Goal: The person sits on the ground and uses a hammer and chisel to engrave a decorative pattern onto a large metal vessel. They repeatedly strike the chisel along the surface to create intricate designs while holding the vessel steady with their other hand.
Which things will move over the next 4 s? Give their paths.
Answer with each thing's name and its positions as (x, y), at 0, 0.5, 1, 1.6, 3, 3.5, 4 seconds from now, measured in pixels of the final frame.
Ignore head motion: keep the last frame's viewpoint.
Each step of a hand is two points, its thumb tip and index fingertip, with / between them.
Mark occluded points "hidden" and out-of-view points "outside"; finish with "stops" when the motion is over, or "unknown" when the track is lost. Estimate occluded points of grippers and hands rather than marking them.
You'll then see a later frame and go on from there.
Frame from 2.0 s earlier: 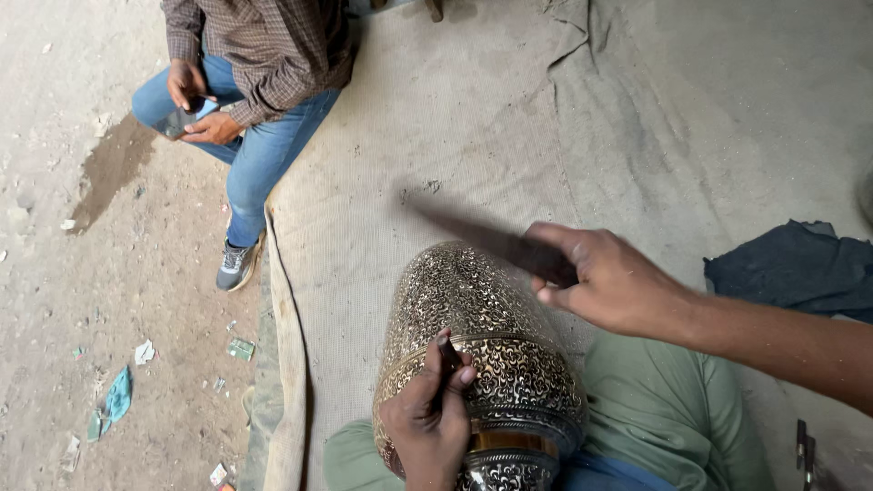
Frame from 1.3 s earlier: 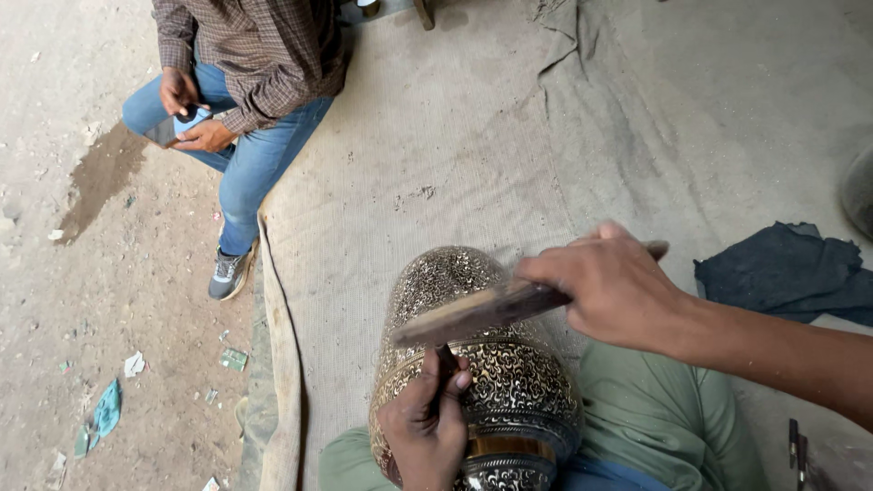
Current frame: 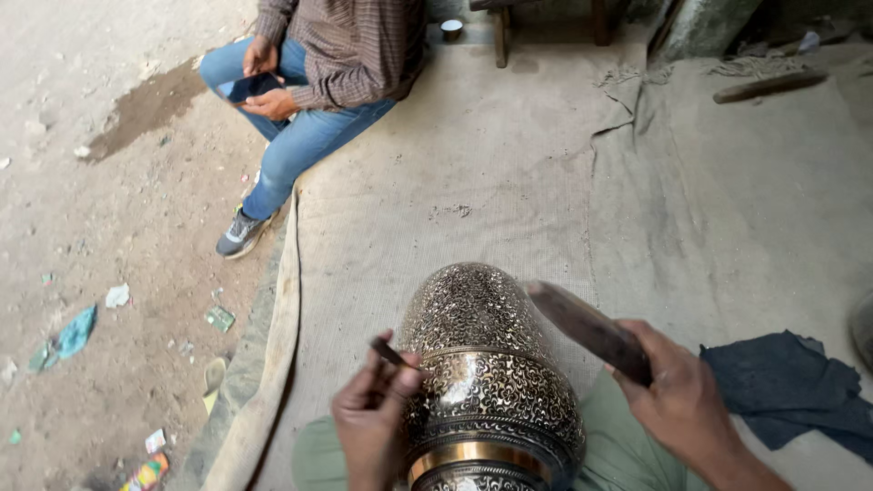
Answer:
flat wooden mallet stick: (600, 336) (593, 378) (545, 351) (492, 304) (482, 285) (498, 312) (489, 311)
small metal chisel: (391, 355) (411, 349) (444, 363) (430, 368) (421, 369) stops
left hand: (412, 370)/(395, 342) (423, 370)/(413, 326) (451, 383)/(438, 340) (443, 383)/(427, 348) (437, 385)/(419, 349) stops
right hand: (605, 364)/(608, 329) (605, 416)/(615, 383) (578, 376)/(565, 338) (530, 301)/(478, 284) (516, 317)/(487, 285) (522, 318)/(474, 291) (546, 330)/(494, 298)

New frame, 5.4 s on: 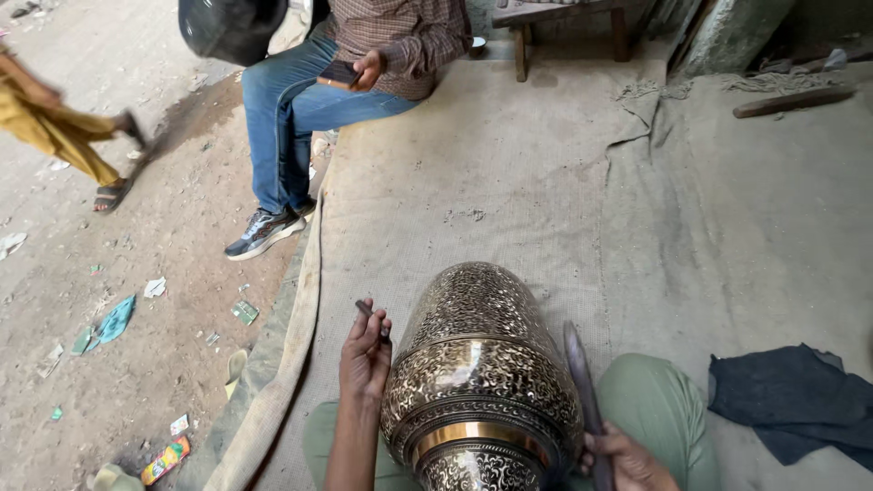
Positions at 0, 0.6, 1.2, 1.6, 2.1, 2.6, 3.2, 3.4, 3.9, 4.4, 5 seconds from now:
flat wooden mallet stick: (589, 406) (650, 373) (575, 264) (564, 279) (578, 310) (576, 300) (588, 317) (583, 320) (584, 284) (595, 331) (601, 330)
small metal chisel: (372, 321) (489, 333) (500, 340) (499, 341) (497, 346) (500, 345) (499, 347) (499, 346) (500, 337) (516, 346) (511, 350)
left hand: (379, 316)/(373, 292) (498, 357)/(496, 324) (512, 356)/(502, 321) (508, 357)/(499, 324) (508, 361)/(500, 336) (509, 360)/(501, 327) (506, 362)/(503, 337) (506, 360)/(504, 345) (508, 356)/(502, 321) (520, 367)/(517, 316) (509, 363)/(518, 339)
right hand: (572, 427)/(560, 404) (606, 390)/(620, 364) (584, 308)/(578, 284) (591, 310)/(580, 294) (604, 315)/(577, 299) (598, 322)/(579, 296) (624, 329)/(587, 297) (618, 336)/(587, 308) (599, 318)/(587, 294) (633, 354)/(600, 322) (631, 334)/(603, 320)

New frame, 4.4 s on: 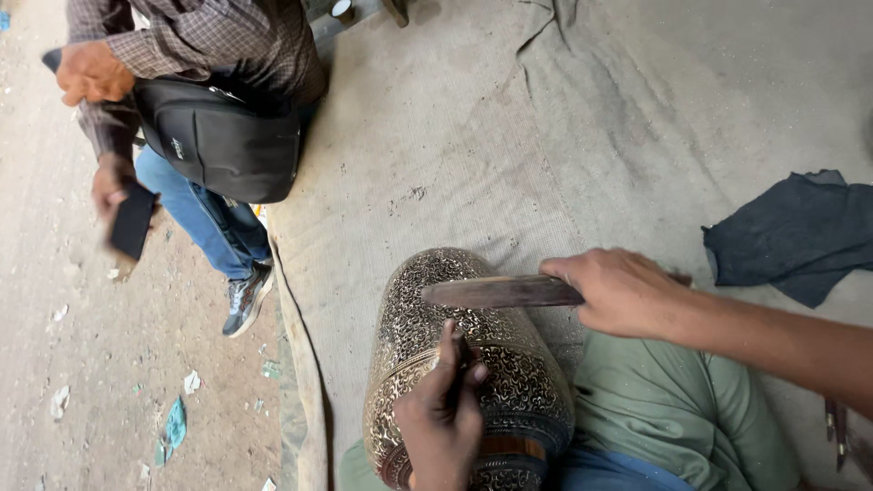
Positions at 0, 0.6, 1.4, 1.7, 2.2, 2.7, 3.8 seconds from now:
flat wooden mallet stick: (543, 291) (545, 290) (508, 257) (528, 291) (514, 286) (510, 241) (523, 313)
small metal chisel: (461, 353) (462, 355) (455, 355) (455, 359) (455, 355) (456, 356) (449, 388)
left hand: (474, 371)/(450, 322) (466, 368)/(464, 341) (465, 370)/(446, 335) (464, 368)/(445, 337) (464, 367)/(447, 336) (466, 369)/(450, 337) (455, 390)/(437, 351)
right hand: (588, 299)/(546, 277) (576, 282)/(544, 279) (544, 293)/(539, 281) (550, 281)/(515, 280) (555, 287)/(499, 270) (539, 294)/(513, 252) (558, 294)/(521, 290)

